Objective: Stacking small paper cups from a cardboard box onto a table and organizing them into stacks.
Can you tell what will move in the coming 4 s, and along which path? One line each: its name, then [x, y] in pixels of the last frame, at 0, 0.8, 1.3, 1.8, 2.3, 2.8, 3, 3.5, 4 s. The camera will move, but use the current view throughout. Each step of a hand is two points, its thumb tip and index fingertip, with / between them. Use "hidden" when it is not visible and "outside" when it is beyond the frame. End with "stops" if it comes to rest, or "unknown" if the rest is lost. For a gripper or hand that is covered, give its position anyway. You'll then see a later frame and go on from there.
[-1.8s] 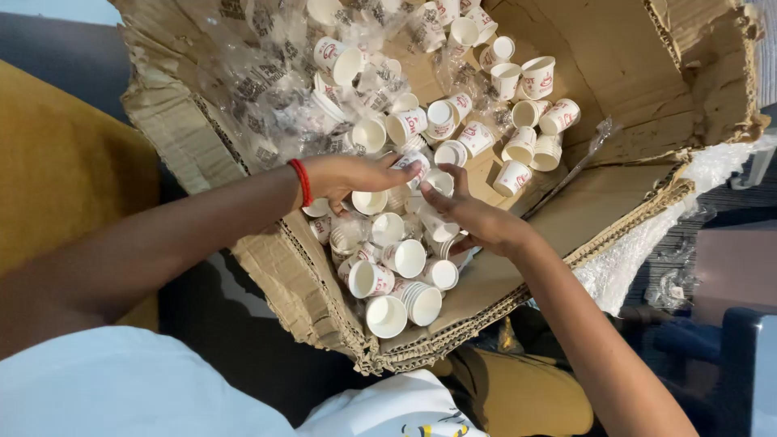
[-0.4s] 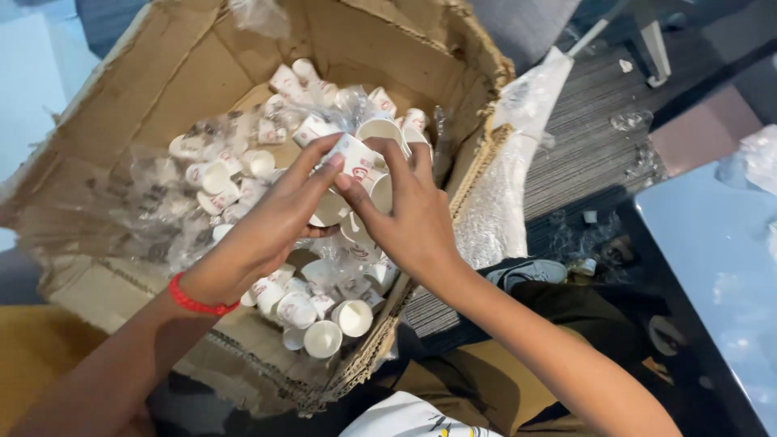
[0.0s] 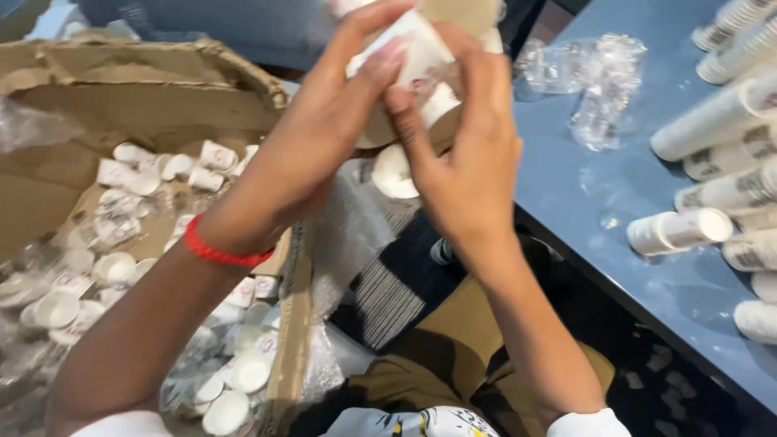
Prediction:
stack of upside-down paper cups: [677, 231] [677, 231] [677, 231] [677, 231] [677, 231] [677, 231] [677, 231] [638, 245] [647, 249]
white paper cup with red print: hidden hidden [611, 190] [575, 207] [606, 280] [689, 330] [708, 259] [645, 244] [650, 248]
few nested paper cups with HOT print: hidden [671, 109] [646, 152] stops
clear plastic sleeve: hidden [597, 160] [619, 154] stops
bunch of loose paper cups: [413, 85] [638, 142] [614, 143] [614, 143] hidden hidden hidden hidden hidden
left hand: [391, 60]/[412, 11] [615, 125]/[619, 110] [576, 99]/[578, 92] [534, 112]/[519, 87] [515, 118]/[506, 105] [597, 250]/[614, 238] [612, 237]/[630, 218] [606, 252]/[630, 231] [601, 213]/[599, 212]
right hand: [388, 93]/[434, 47] [611, 147]/[676, 110] [567, 205]/[609, 160] [552, 233]/[569, 187] [582, 283]/[639, 281] [702, 333]/[746, 325] [701, 270]/[740, 242] [619, 252]/[668, 237] [618, 254]/[684, 233]

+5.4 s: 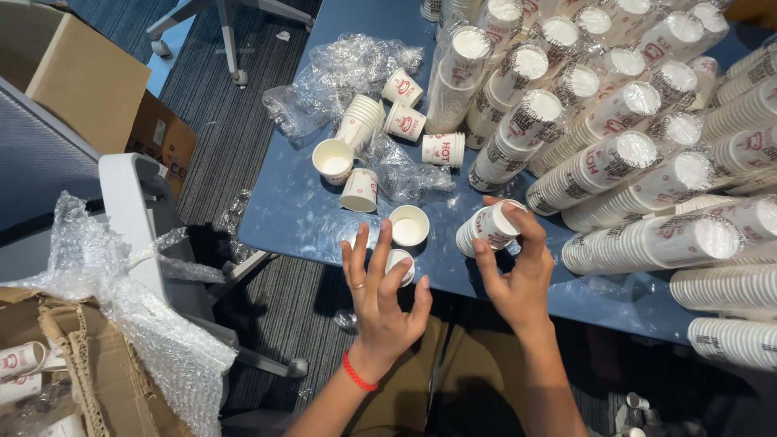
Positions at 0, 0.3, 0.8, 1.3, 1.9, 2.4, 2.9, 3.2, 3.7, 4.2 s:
stack of upside-down paper cups: [488, 229] [493, 225] [511, 230] [495, 230] [498, 238] [498, 238] [501, 249] [499, 248] stops
white paper cup with red print: [397, 267] [393, 263] [519, 226] [503, 223] hidden hidden hidden hidden hidden hidden
white paper cup with red print: [408, 226] [408, 226] [408, 226] [406, 226] [466, 280] [573, 266] [512, 245] [508, 243] [504, 237] hidden
few nested paper cups with HOT print: [443, 149] [443, 149] [443, 149] [443, 149] [443, 149] [443, 149] [443, 149] [443, 149] [463, 164] [506, 235]
left hand: [423, 275]/[405, 264] [418, 265]/[397, 244] [539, 240]/[525, 199] [469, 270]/[456, 231] [453, 300]/[460, 274] [514, 282]/[477, 226] [485, 289]/[468, 215] [451, 212]/[449, 180] [462, 190]/[458, 146] [497, 253]/[510, 196]
right hand: [475, 240]/[506, 207] [467, 244]/[537, 192] [471, 244]/[553, 189] [465, 252]/[543, 185] [503, 297]/[560, 282] [574, 287]/[642, 266] [498, 266]/[541, 211] [526, 274]/[546, 211] [513, 261]/[560, 208] [480, 261]/[543, 211]

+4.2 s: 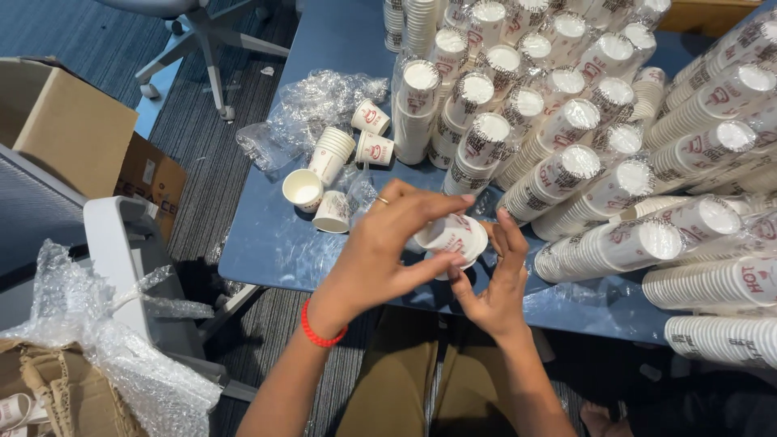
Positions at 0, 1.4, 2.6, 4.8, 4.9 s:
stack of upside-down paper cups: [461, 251] [468, 234] [461, 223] stops
few nested paper cups with HOT print: [452, 235] [480, 223] hidden hidden hidden
longer stack of nested paper cups: [331, 154] [346, 133] [413, 316] hidden hidden
clear plastic sleeve with black print: [361, 192] [361, 192] [361, 192] [338, 212] [356, 235]
left hand: [454, 254]/[458, 199] [346, 131]/[322, 91] [428, 339]/[412, 268] unknown
right hand: [451, 264]/[504, 213] [443, 252]/[511, 203] [426, 346]/[431, 310] [376, 274]/[362, 252] [396, 298]/[386, 278]

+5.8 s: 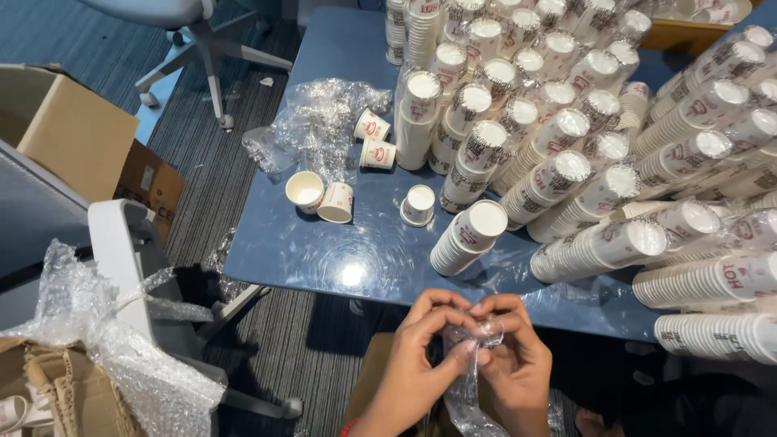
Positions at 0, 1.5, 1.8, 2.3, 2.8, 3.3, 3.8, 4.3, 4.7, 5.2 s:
stack of upside-down paper cups: [469, 237] [469, 237] [469, 237] [475, 252] [463, 301] [478, 302] [500, 333] [501, 318] [499, 309] [482, 333]
clear plastic sleeve with black print: [467, 370] [516, 190] [517, 214] [488, 234] [460, 291] [479, 308] [522, 342] [502, 322] [499, 312] [483, 333]
left hand: [473, 348]/[469, 331] [450, 234]/[462, 203] [444, 252]/[456, 212] [441, 293]/[439, 255] [469, 378]/[444, 369] [492, 402]/[469, 402] [521, 370]/[508, 339] [509, 338]/[519, 339] [507, 331]/[504, 317] [419, 286]/[427, 283]
right hand: [477, 355]/[480, 329] [516, 229]/[523, 219] [502, 249]/[504, 240] [473, 279]/[477, 264] [487, 360]/[499, 357] [506, 356]/[522, 363] [558, 359]/[527, 345] [494, 348]/[502, 327] [491, 344]/[500, 326] [457, 378]/[540, 367]

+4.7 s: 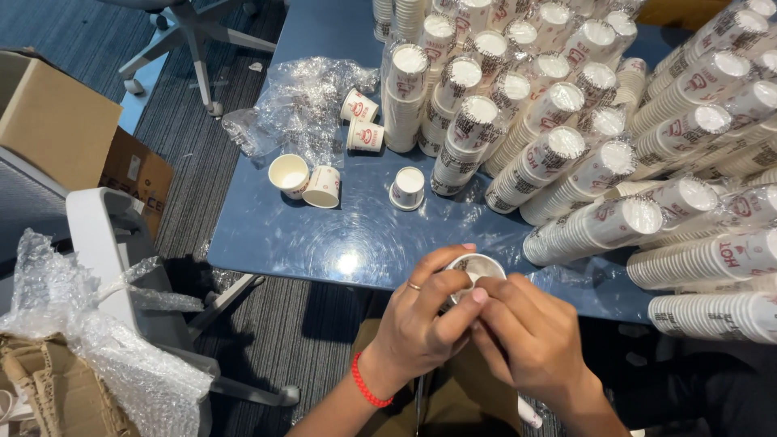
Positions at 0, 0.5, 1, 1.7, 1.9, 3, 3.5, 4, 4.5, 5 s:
stack of upside-down paper cups: [474, 282] [461, 308] [501, 241] [491, 162] stops
white nested paper cups: [289, 175] [289, 175] [289, 175] [289, 175] [289, 175] [342, 199] [360, 204] [372, 236] [420, 245] [410, 240]
white paper cup with red print: [322, 187] [322, 187] [322, 187] [322, 187] [322, 187] [378, 205] [396, 209] [415, 192] [438, 194] [420, 233]
short stack of white paper cups: [408, 188] [408, 188] [408, 188] [408, 188] [417, 179] [422, 248] stops
clear plastic sleeve with black print: [474, 284] [460, 307] [500, 241] [491, 162] stops
left hand: [487, 305]/[480, 289] [402, 266]/[411, 263] [411, 222]/[394, 202] [412, 216]/[410, 210] [411, 217]/[409, 210] [390, 221]/[370, 186] [398, 232]/[384, 189] [391, 248]/[353, 220] [444, 259]/[432, 226] [424, 256]/[396, 206]
right hand: [472, 319]/[479, 300] [439, 355]/[518, 338] [479, 274]/[544, 231] [434, 207]/[448, 162] [414, 199]/[411, 164] [387, 219]/[383, 178] [399, 222]/[400, 189] [424, 201]/[431, 172] [455, 199]/[464, 171] [414, 251]/[415, 234]

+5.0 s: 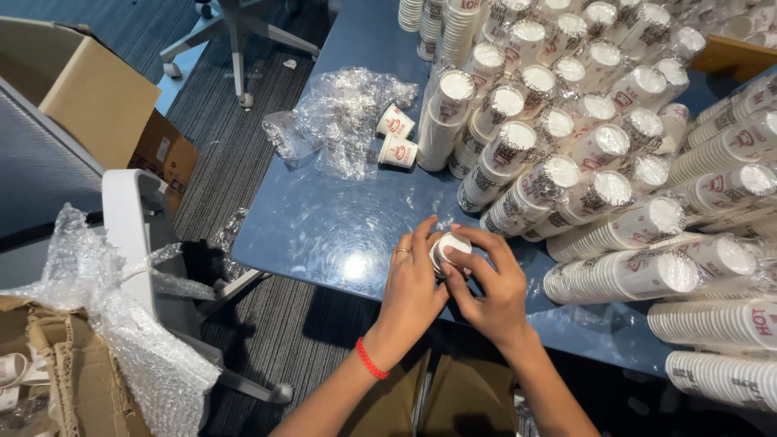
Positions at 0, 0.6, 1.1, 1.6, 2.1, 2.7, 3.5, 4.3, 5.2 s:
white paper cup with red print: [395, 121] [396, 116] [383, 209] [396, 298] [408, 277] [433, 228] [451, 248] hidden hidden
white paper cup with red print: [398, 152] [401, 196] [405, 239] [490, 325] [453, 257] [455, 254] hidden hidden hidden
left hand: [450, 272]/[430, 219] [415, 139]/[404, 112] [421, 251]/[405, 220] [446, 361]/[421, 316] [423, 309]/[400, 253] [427, 246]/[430, 204] [460, 274]/[442, 229] outside outside
right hand: [444, 267]/[448, 250] [454, 268]/[481, 235] [474, 266]/[483, 250] [464, 340]/[503, 303] [434, 269]/[475, 224] [429, 272]/[474, 214] [422, 274]/[497, 213] [261, 396]/[267, 385] outside

